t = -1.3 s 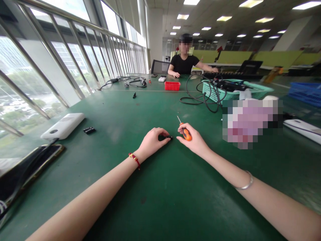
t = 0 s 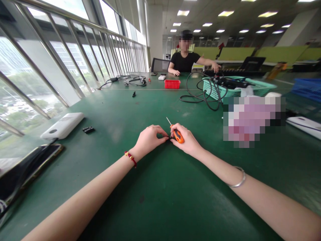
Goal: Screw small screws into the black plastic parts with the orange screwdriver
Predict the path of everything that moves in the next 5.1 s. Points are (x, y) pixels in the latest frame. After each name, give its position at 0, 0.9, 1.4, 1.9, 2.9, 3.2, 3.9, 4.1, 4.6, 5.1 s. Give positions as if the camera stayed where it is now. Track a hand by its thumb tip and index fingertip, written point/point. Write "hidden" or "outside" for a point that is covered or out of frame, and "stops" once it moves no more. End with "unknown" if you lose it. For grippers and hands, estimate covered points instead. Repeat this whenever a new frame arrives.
orange screwdriver: (178, 135) (176, 137) (193, 127) (197, 122) (183, 110) (186, 113) (184, 113) (187, 115) stops
right hand: (174, 141)/(173, 135) (173, 142)/(172, 136) (181, 124)/(181, 125) (189, 118)/(195, 123) (177, 115)/(182, 110) (177, 112)/(183, 114) (176, 119)/(181, 112) (174, 117)/(181, 117) (173, 118)/(178, 117) (173, 120)/(178, 118)

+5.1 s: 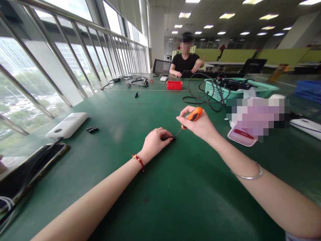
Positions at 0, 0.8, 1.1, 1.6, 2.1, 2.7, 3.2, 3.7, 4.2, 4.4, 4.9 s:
orange screwdriver: (192, 116) (191, 114) (189, 114) (192, 117) (193, 116) (207, 130) (191, 140) stops
left hand: (171, 140)/(172, 139) (171, 139)/(173, 139) (171, 139)/(172, 139) (171, 139)/(172, 139) (171, 139)/(172, 139) (171, 139)/(171, 140) (172, 138)/(171, 139) (173, 141)/(172, 142) (172, 143)/(170, 143) (167, 136)/(164, 141) (171, 143)/(170, 143)
right hand: (178, 120)/(182, 119) (178, 121)/(186, 115) (180, 122)/(184, 111) (180, 119)/(182, 113) (183, 121)/(183, 116) (197, 125)/(195, 130) (184, 141)/(181, 139) stops

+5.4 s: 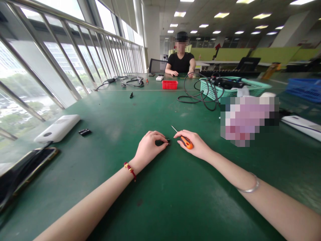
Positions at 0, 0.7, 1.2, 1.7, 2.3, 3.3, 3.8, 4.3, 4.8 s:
orange screwdriver: (186, 141) (186, 142) (186, 142) (186, 142) (185, 142) (186, 142) (195, 134) (198, 117) (188, 126)
small black plastic part: (167, 141) (125, 139) (95, 144) (95, 144) (93, 143) (94, 143) (172, 145) stops
left hand: (167, 143)/(168, 144) (125, 142)/(124, 144) (97, 145)/(92, 147) (96, 146)/(92, 148) (91, 141)/(85, 141) (96, 145)/(91, 144) (173, 149)/(174, 146) (171, 147)/(172, 147) (171, 148)/(171, 147)
right hand: (180, 143)/(175, 140) (180, 143)/(175, 141) (180, 144)/(175, 141) (180, 144)/(175, 141) (180, 144)/(175, 141) (180, 144)/(175, 141) (184, 131)/(181, 132) (185, 117)/(192, 123) (176, 127)/(182, 132)

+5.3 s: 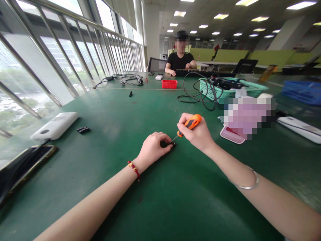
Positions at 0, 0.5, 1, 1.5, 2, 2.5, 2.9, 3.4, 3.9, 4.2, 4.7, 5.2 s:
orange screwdriver: (189, 125) (185, 121) (187, 121) (185, 122) (186, 119) (190, 117) (188, 118) (187, 119) (189, 118) (192, 120) stops
right hand: (178, 126)/(184, 131) (175, 124)/(179, 123) (172, 124)/(179, 123) (170, 125)/(178, 124) (178, 125)/(181, 124) (181, 122)/(185, 123) (179, 122)/(183, 124) (177, 126)/(183, 120) (178, 125)/(184, 120) (178, 121)/(184, 121) (179, 120)/(184, 119) (177, 120)/(183, 117)

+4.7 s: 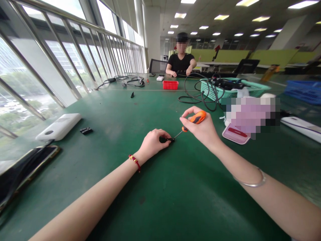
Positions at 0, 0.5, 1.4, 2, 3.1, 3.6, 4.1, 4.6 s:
orange screwdriver: (195, 120) (195, 121) (195, 123) (194, 122) (194, 123) (192, 125) (188, 123) (173, 114)
right hand: (181, 120)/(186, 120) (179, 121)/(185, 118) (179, 121)/(184, 118) (180, 123)/(181, 119) (183, 120)/(191, 127) (180, 122)/(186, 130) (176, 122)/(182, 127) (166, 121)/(174, 119)

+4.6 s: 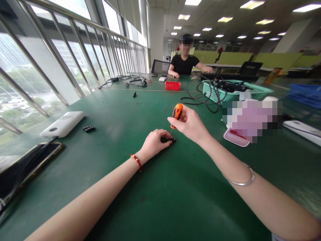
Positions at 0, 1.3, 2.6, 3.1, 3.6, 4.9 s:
orange screwdriver: (176, 114) (182, 116) (184, 118) (185, 118) (184, 118) (181, 116)
small black plastic part: (171, 140) (171, 140) (171, 139) (169, 140) (170, 137) (168, 134)

